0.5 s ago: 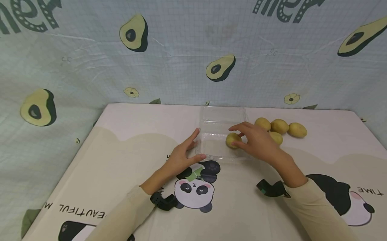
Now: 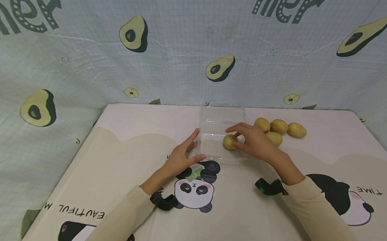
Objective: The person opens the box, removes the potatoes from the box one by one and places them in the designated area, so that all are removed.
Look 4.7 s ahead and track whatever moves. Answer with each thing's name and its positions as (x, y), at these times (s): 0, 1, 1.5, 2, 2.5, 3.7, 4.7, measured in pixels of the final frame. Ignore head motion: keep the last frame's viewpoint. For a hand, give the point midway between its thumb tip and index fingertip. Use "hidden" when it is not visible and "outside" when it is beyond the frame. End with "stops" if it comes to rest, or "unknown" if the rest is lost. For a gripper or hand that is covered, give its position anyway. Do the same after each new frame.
yellow potato: (230, 142) (230, 143) (230, 143) (228, 144) (227, 143) (249, 130) (282, 131)
right hand: (227, 139) (226, 142) (225, 144) (224, 146) (223, 145) (245, 132) (278, 132)

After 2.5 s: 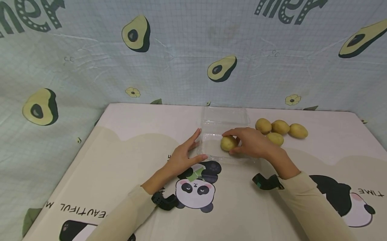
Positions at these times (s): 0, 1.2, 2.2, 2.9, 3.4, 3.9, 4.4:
yellow potato: (229, 143) (251, 130) (284, 132) (294, 135) (297, 139) (295, 142) (292, 144)
right hand: (224, 145) (247, 133) (280, 133) (290, 136) (294, 140) (292, 142) (289, 145)

